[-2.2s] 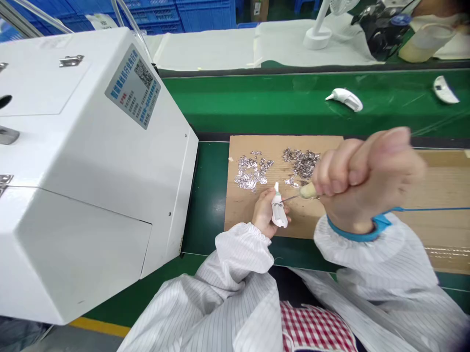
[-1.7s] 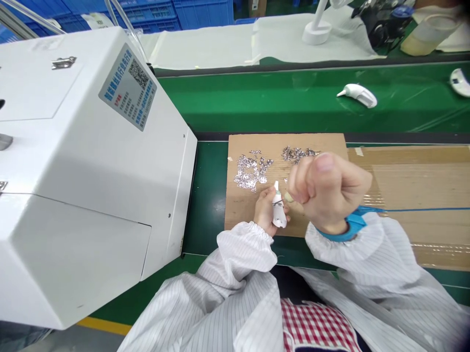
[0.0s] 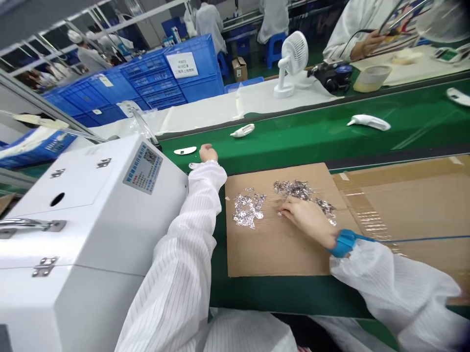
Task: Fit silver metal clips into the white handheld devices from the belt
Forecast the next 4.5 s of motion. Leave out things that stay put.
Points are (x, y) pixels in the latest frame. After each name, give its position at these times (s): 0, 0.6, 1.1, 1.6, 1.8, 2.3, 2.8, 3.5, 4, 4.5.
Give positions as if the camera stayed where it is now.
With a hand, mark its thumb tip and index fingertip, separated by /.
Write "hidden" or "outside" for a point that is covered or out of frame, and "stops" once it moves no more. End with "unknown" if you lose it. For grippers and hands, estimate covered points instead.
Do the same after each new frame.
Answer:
white handheld device: hidden (219, 165) (225, 160) (266, 226) (266, 231) (260, 234) (206, 239) (208, 246) (233, 250) (240, 250)
right hand: (284, 210)/(281, 213) (284, 208)/(280, 214) (286, 209)/(287, 213) (284, 210)/(281, 213) (286, 213)/(283, 217) (284, 221)/(275, 219) (263, 216)/(261, 216) (266, 226)/(267, 228) (262, 227)/(262, 231) (263, 230)/(268, 234)

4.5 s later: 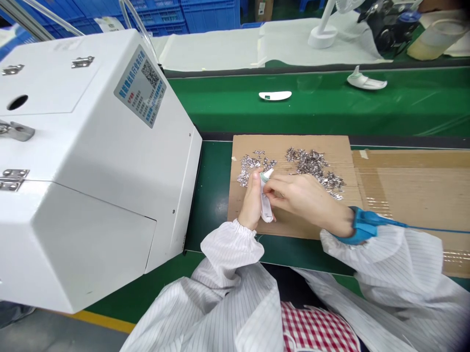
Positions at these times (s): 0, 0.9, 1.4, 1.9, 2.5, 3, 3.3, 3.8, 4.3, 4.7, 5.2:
white handheld device: (265, 197) (278, 204) (281, 203) (281, 204) (270, 140) (301, 65) stops
white handheld device: hidden hidden hidden (198, 118) (198, 118) (198, 118) (226, 116) (267, 149) (278, 178) (282, 181) (268, 177)
cream-handled screwdriver: hidden (336, 188) (295, 194) (305, 190) (358, 186) (350, 186) (346, 187) (339, 188) (318, 187) (317, 185) hidden
left hand: (258, 170)/(267, 169) (273, 186)/(277, 187) (279, 186)/(279, 189) (274, 188)/(277, 189) (262, 136)/(265, 133) (219, 108)/(216, 90) (228, 124)/(227, 115) (278, 122)/(277, 124) (285, 142)/(287, 147) (278, 150)/(284, 146) (258, 153)/(273, 156)
right hand: (268, 192)/(273, 198) (420, 119)/(377, 171) (337, 168)/(323, 202) (370, 141)/(344, 191) (391, 122)/(374, 159) (289, 179)/(285, 182) (295, 180)/(293, 183) (306, 164)/(309, 159) (287, 176)/(286, 174) (288, 181)/(282, 178) (289, 178)/(274, 170)

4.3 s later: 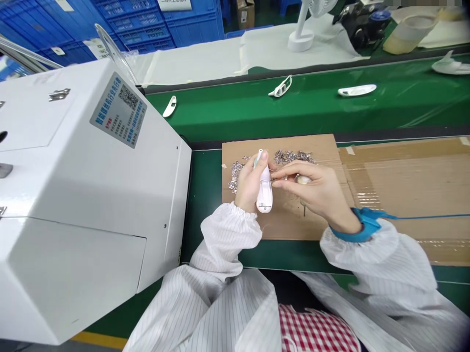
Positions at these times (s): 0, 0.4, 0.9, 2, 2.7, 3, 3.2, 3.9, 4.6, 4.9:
white handheld device: (264, 185) (267, 188) (256, 184) (254, 196) (278, 207) (277, 207) (276, 207) (277, 209) (248, 135) (252, 93)
cream-handled screwdriver: (303, 191) (302, 188) hidden (284, 190) (314, 190) (297, 194) (286, 198) (302, 193) (333, 192) (326, 189)
left hand: (269, 149)/(272, 152) (263, 157)/(269, 152) (246, 160)/(260, 162) (253, 171)/(266, 170) (275, 187)/(280, 187) unknown
right hand: (273, 182)/(272, 180) (274, 186)/(268, 184) (276, 183)/(262, 176) (262, 190)/(260, 192) (288, 182)/(279, 178) (311, 155)/(279, 171) (321, 165)/(302, 200) (351, 140)/(326, 181) (316, 147)/(315, 163) (281, 174)/(279, 179)

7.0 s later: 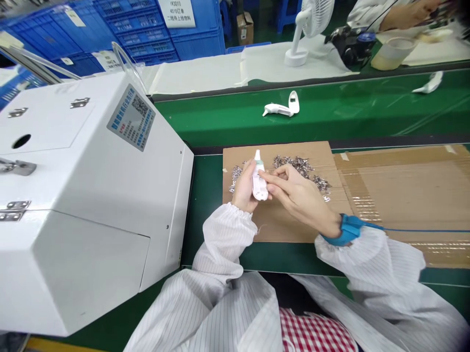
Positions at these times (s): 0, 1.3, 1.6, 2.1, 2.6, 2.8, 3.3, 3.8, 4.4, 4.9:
white handheld device: (259, 178) (258, 196) (262, 198) (271, 205) (273, 208) (273, 208) (273, 208) (268, 204) (259, 110) (259, 110)
cream-handled screwdriver: hidden (302, 194) (287, 192) (314, 190) (283, 195) (280, 199) (292, 194) (319, 179) (320, 190) (320, 196)
left hand: (256, 159)/(263, 158) (260, 174)/(262, 169) (263, 173)/(266, 169) (269, 189)/(274, 189) (273, 192)/(276, 195) (274, 192)/(275, 195) (271, 193)/(274, 195) (267, 184)/(272, 187) (242, 117)/(246, 115) (263, 187)/(270, 188)
right hand: (269, 186)/(258, 173) (274, 182)/(270, 183) (265, 191)/(262, 195) (356, 127)/(339, 171) (315, 154)/(308, 195) (309, 162)/(306, 200) (332, 148)/(324, 191) (394, 114)/(367, 162) (292, 191)/(289, 194) (294, 187)/(291, 182)

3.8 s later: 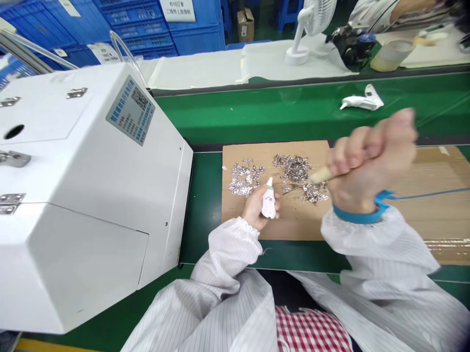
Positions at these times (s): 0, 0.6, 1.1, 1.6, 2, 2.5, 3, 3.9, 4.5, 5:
white handheld device: (269, 200) (262, 104) stops
cream-handled screwdriver: (320, 175) (320, 187) (319, 194) (299, 199) (294, 202) hidden hidden hidden hidden hidden
left hand: (266, 182)/(271, 184) (243, 114)/(246, 112) (263, 184)/(269, 185) (244, 197)/(251, 196) (253, 206)/(255, 207) (256, 205)/(256, 207) (253, 204)/(252, 209) (256, 191)/(260, 195) (254, 191)/(259, 196) (255, 184)/(256, 176)
right hand: (398, 111)/(368, 159) (291, 189)/(288, 191) (293, 184)/(291, 180) (281, 198)/(279, 198) (277, 201)/(274, 201) (286, 196)/(283, 193) (259, 187)/(261, 191) (269, 195)/(265, 196) (274, 191)/(273, 195) (262, 174)/(258, 172)

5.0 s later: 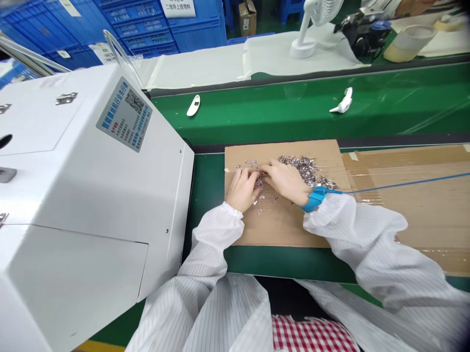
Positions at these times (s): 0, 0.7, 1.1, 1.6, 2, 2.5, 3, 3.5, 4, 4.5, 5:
white handheld device: hidden (181, 129) (181, 129) (181, 129) (181, 129) (181, 129) (181, 129) (181, 129) (231, 120) (238, 110) (280, 165)
cream-handled screwdriver: hidden hidden hidden hidden hidden hidden hidden hidden hidden (331, 173) (302, 173)
left hand: (258, 186)/(259, 178) (259, 182)/(263, 184) (269, 187)/(272, 188) (260, 182)/(266, 185) (266, 183)/(271, 189) (265, 168)/(268, 168) (261, 164)/(267, 165) (267, 168)/(267, 168) (224, 131)/(227, 121) (246, 120)/(235, 112) (261, 151)/(276, 149)
right hand: (266, 176)/(262, 174) (280, 178)/(278, 181) (280, 186)/(278, 188) (282, 184)/(278, 187) (280, 180)/(276, 183) (277, 171)/(277, 172) (282, 169)/(281, 170) (281, 168)/(282, 171) (280, 173)/(277, 176) (302, 162)/(299, 158) (279, 168)/(271, 170)

